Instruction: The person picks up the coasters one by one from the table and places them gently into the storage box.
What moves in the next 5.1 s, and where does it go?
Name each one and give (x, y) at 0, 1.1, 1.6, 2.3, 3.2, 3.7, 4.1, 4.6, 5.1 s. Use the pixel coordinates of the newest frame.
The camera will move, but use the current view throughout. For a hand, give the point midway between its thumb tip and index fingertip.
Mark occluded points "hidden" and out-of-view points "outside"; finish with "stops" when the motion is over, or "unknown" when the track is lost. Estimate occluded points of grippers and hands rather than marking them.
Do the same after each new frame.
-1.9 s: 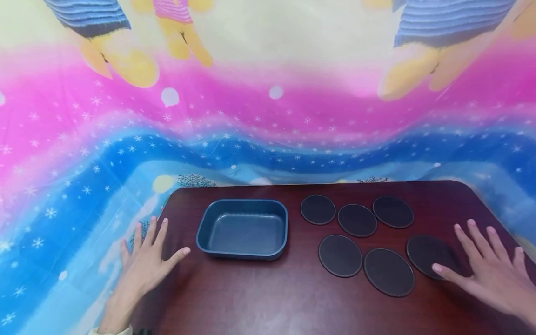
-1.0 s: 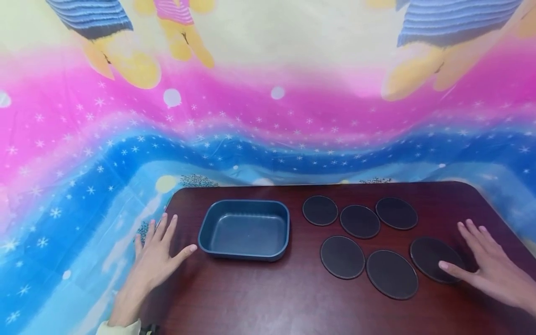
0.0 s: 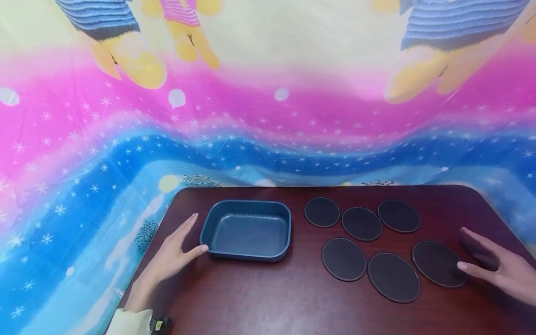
round dark brown coaster: (439, 263) (439, 263) (440, 263) (442, 261) (440, 255) (425, 240) (412, 232) (393, 226) (377, 224)
left hand: (204, 230) (211, 231) (214, 232) stops
right hand: (462, 242) (446, 254) (444, 257) (450, 251) (458, 239) (440, 231) (428, 226) (409, 220) (393, 216)

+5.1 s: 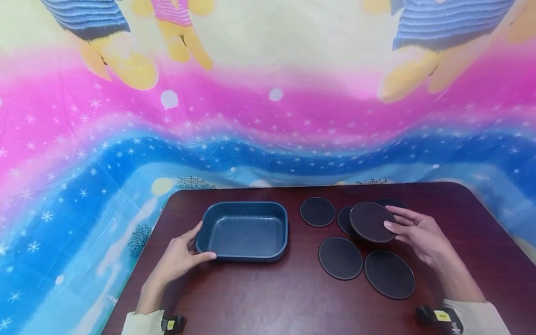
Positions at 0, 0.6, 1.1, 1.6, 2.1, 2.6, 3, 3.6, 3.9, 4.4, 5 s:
round dark brown coaster: (373, 222) (358, 222) (348, 222) (340, 222) (331, 222) (321, 223) (312, 223) (299, 222) (295, 222) (287, 222) (272, 224)
right hand: (387, 214) (372, 213) (363, 213) (355, 214) (345, 214) (335, 214) (327, 213) (313, 213) (309, 212) (301, 212) (285, 215)

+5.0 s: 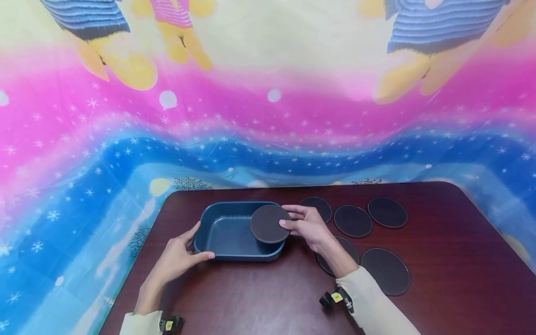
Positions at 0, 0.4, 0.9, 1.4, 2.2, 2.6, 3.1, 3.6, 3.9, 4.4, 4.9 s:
round dark brown coaster: (271, 223) (265, 225) (258, 226) (256, 229) (257, 230) (256, 231) (259, 235) stops
right hand: (283, 214) (277, 214) (269, 215) (267, 218) (265, 220) (265, 220) (268, 215) (304, 220) (333, 224) (362, 234) (386, 243)

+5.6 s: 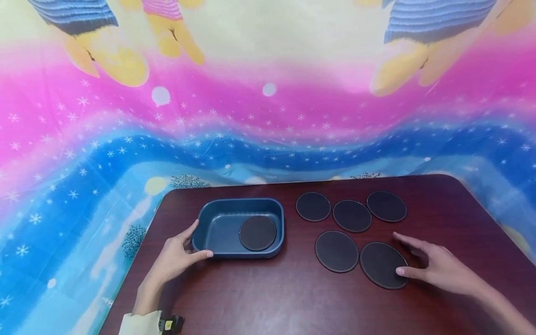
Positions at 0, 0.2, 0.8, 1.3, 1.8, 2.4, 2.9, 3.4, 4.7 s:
round dark brown coaster: (384, 265) (384, 265) (386, 261) (388, 258) (386, 247) (373, 228) (360, 218) (344, 214) (329, 216)
right hand: (399, 252) (392, 258) (390, 255) (394, 249) (396, 234) (386, 217) (374, 208) (357, 204) (342, 206)

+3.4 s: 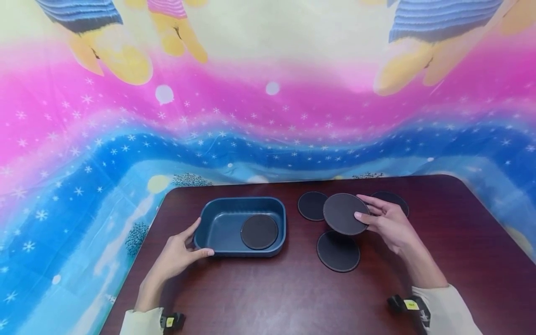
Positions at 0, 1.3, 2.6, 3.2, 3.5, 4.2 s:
round dark brown coaster: (346, 214) (331, 216) (310, 217) (301, 217) (296, 217) (287, 218)
right hand: (359, 204) (344, 205) (323, 207) (313, 207) (309, 207) (299, 208)

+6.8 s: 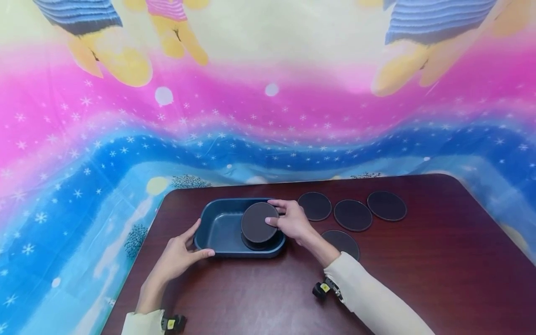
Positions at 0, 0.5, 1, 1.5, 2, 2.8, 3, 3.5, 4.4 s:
right hand: (268, 211) (266, 213) (265, 214) (262, 215) (291, 207) (368, 197) (378, 195) (392, 194) (392, 200)

